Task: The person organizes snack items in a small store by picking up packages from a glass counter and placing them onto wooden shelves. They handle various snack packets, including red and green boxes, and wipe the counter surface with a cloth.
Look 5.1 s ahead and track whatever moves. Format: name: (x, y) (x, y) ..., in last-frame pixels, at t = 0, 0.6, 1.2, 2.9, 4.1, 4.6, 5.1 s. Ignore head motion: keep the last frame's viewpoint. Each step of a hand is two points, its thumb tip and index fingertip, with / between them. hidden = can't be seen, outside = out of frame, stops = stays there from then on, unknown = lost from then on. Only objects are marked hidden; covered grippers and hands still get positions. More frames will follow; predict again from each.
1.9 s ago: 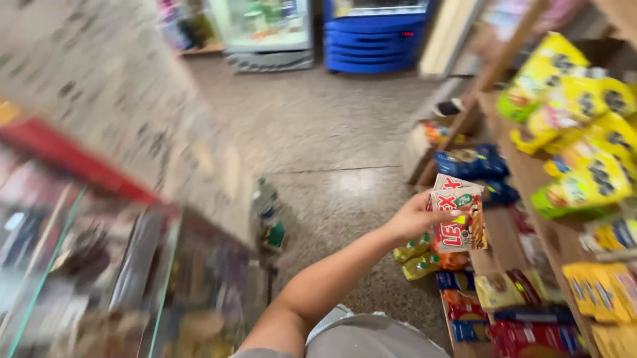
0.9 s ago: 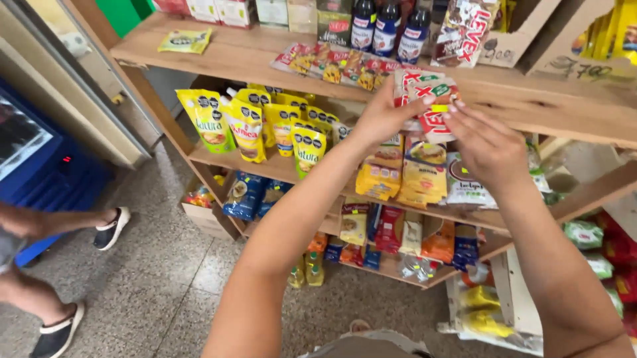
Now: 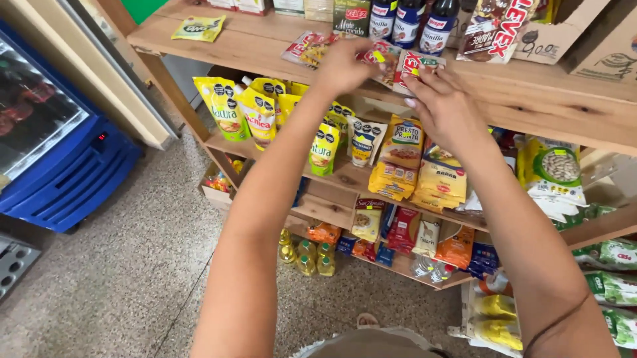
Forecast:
left hand: (382, 65)/(380, 50) (390, 83)/(393, 47) (392, 90)/(392, 48) unknown
right hand: (413, 103)/(404, 77) (399, 89)/(388, 66) (403, 90)/(404, 63) unknown

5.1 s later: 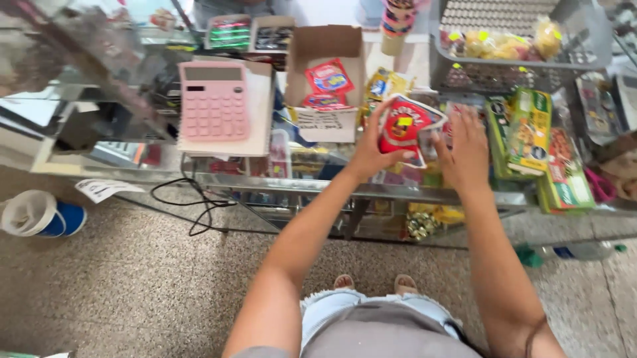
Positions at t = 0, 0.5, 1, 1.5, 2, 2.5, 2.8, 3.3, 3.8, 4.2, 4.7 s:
red Royal baking powder packet: (406, 129) (406, 135) (407, 137) (409, 135) (409, 139) (407, 140) (408, 140) (406, 139) (415, 149) stops
single red and white Levex packet: (458, 119) (448, 171) (491, 146) (468, 174) (467, 173) (455, 144) (469, 128) (475, 122) (445, 144) hidden hidden
left hand: (415, 157)/(393, 98) (416, 158)/(399, 100) (409, 151)/(397, 106) (411, 150)/(397, 112) (412, 154)/(399, 114) (410, 147)/(397, 116) (410, 147)/(397, 116) (408, 148)/(395, 112) (418, 164)/(412, 120) (419, 168)/(414, 125) (416, 163)/(411, 127)
right hand: (433, 136)/(454, 112) (423, 209)/(437, 178) (509, 149)/(503, 151) (498, 146)/(466, 160) (484, 142)/(458, 162) (478, 141)/(486, 142) (480, 144)/(482, 142) (463, 140)/(491, 125) (430, 154)/(428, 141) (428, 150)/(429, 144) (435, 141)/(435, 136)

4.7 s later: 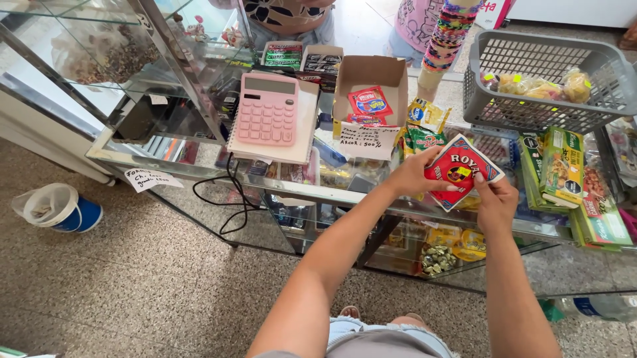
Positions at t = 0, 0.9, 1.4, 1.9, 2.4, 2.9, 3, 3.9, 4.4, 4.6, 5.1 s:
red Royal baking powder packet: (461, 173) (587, 188) outside hidden hidden hidden hidden hidden hidden hidden hidden
left hand: (455, 189)/(451, 155) (581, 204)/(568, 166) outside unknown
right hand: (475, 170)/(474, 166) outside outside unknown

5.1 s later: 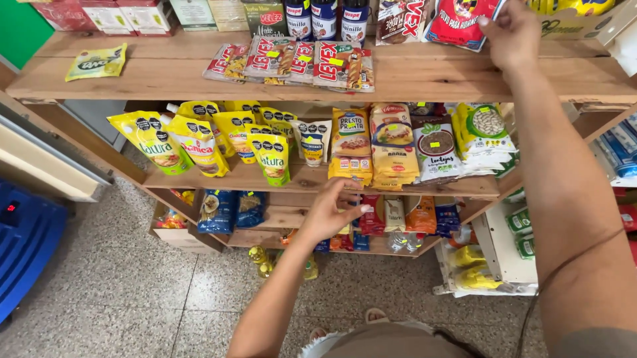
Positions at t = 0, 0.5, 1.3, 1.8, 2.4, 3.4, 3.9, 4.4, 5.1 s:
red Royal baking powder packet: (463, 16) (458, 22) (444, 8) hidden hidden hidden hidden hidden hidden
left hand: (367, 209)/(361, 190) (357, 214)/(352, 199) (466, 242)/(468, 236) outside outside outside outside outside outside
right hand: (480, 17)/(493, 17) (480, 13)/(504, 13) (503, 354)/(506, 342) outside outside outside outside outside outside

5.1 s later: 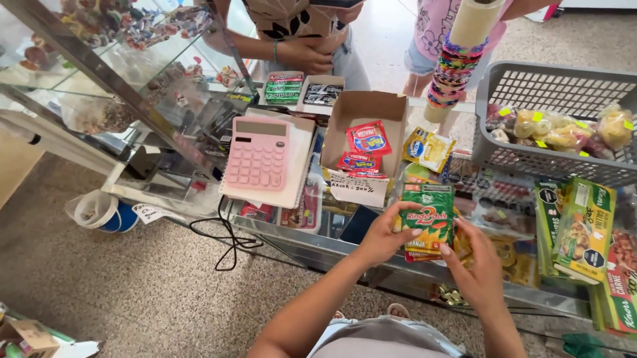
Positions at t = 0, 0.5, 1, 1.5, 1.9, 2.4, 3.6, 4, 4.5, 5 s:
stack of green and orange Rinde Dos sachets: (427, 219) (425, 222) (432, 229) (433, 231) (433, 230) (434, 230) (521, 218) (529, 214) (458, 208) (404, 204)
red Rinde Dos sachet: hidden hidden hidden hidden hidden hidden (424, 254) (421, 241) (421, 241) (411, 223)
left hand: (421, 228)/(421, 210) (416, 234)/(399, 190) (423, 242)/(412, 200) (424, 245)/(415, 205) (425, 246)/(416, 206) (428, 247)/(419, 208) (430, 219)/(414, 193) (426, 211)/(413, 205) (418, 209)/(408, 211) (405, 203)/(405, 188)
right hand: (444, 246)/(457, 220) (440, 238)/(460, 207) (433, 244)/(447, 220) (434, 246)/(446, 224) (435, 247)/(447, 224) (436, 245)/(447, 224) (534, 218)/(525, 227) (543, 220)/(536, 227) (468, 214)/(469, 207) (435, 194)/(435, 187)

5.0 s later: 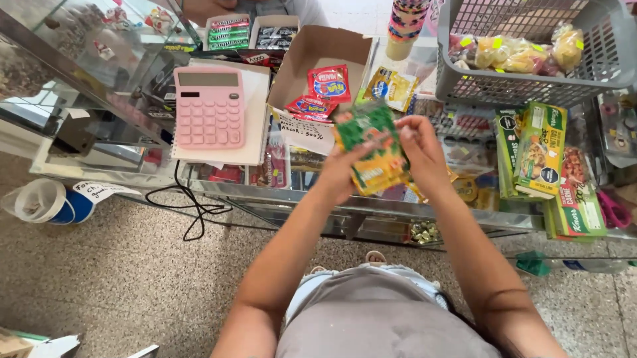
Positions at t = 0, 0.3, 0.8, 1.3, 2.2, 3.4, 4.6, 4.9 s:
stack of green and orange Rinde Dos sachets: (371, 148) (306, 141) (351, 166) (348, 176) (371, 179) (358, 142) (336, 138) (338, 139)
red Rinde Dos sachet: (380, 165) (374, 157) (374, 135) (343, 174) (368, 191) hidden hidden hidden
yellow Rinde Dos sachet: (427, 171) (427, 171) (427, 171) (395, 150) (364, 150) hidden (346, 157) (344, 159)
yellow Arcor sachet: (391, 89) (391, 89) (391, 89) (391, 89) (391, 89) (391, 89) (398, 120) (393, 126)
left hand: (372, 146)/(371, 131) (303, 139)/(330, 119) (330, 154)/(367, 155) (351, 167)/(374, 162) (363, 148)/(386, 151) (378, 159)/(380, 128) (344, 149)/(346, 129) (347, 145)/(346, 132)
right hand: (401, 133)/(401, 125) (357, 227)/(357, 176) (377, 169)/(374, 159) (391, 207)/(396, 157) (378, 175)/(367, 153) (388, 129)/(394, 93) (395, 135)/(411, 100) (405, 118)/(414, 99)

